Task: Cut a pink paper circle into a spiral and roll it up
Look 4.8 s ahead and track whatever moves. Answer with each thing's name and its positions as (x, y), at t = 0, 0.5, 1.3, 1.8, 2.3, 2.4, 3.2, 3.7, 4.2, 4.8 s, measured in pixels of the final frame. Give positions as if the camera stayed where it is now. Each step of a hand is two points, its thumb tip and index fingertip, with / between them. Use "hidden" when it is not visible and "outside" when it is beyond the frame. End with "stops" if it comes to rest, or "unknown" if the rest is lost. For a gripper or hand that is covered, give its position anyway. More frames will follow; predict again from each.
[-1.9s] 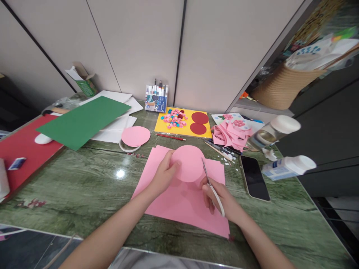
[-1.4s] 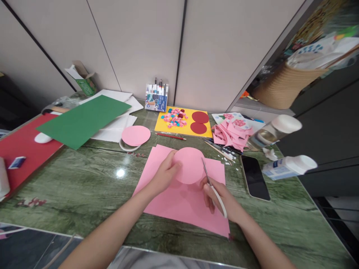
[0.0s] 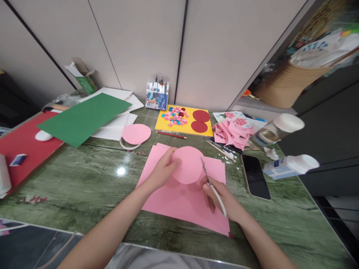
pink paper circle: (187, 165) (186, 164) (184, 168) (183, 165) (182, 168) (182, 168) (183, 166) (186, 175) (182, 178) (184, 174)
white-handled scissors: (211, 187) (211, 187) (210, 188) (209, 188) (209, 189) (209, 189) (208, 189) (214, 200) stops
left hand: (181, 160)/(183, 153) (180, 158)/(181, 153) (180, 160)/(184, 153) (179, 157)/(180, 153) (180, 158)/(182, 155) (180, 159)/(182, 155) (179, 158)/(180, 153) (181, 167)/(185, 160) (180, 169)/(183, 162) (179, 166)/(180, 153)
right hand: (203, 185)/(204, 192) (202, 186)/(202, 191) (202, 186)/(203, 194) (200, 187)/(201, 193) (201, 188)/(201, 194) (200, 187)/(201, 194) (200, 188)/(200, 193) (204, 197)/(201, 200) (202, 202)/(200, 203) (202, 201)/(200, 201)

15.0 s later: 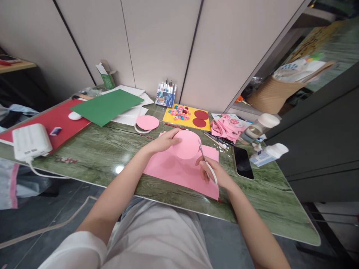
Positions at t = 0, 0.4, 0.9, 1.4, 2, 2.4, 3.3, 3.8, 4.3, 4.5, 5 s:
left hand: (181, 140)/(184, 137) (181, 137)/(184, 135) (188, 144)/(190, 130) (187, 146)/(191, 131) (185, 142)/(188, 130) stops

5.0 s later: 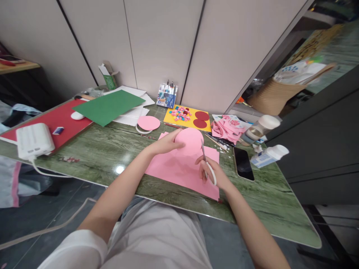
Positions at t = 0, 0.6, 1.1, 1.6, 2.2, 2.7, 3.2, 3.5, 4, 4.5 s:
left hand: (185, 144)/(190, 132) (184, 146)/(191, 132) (184, 144)/(189, 134) (183, 145)/(189, 134) (183, 146)/(187, 140) (182, 145)/(188, 135) (182, 144)/(188, 136) (182, 146)/(186, 140) stops

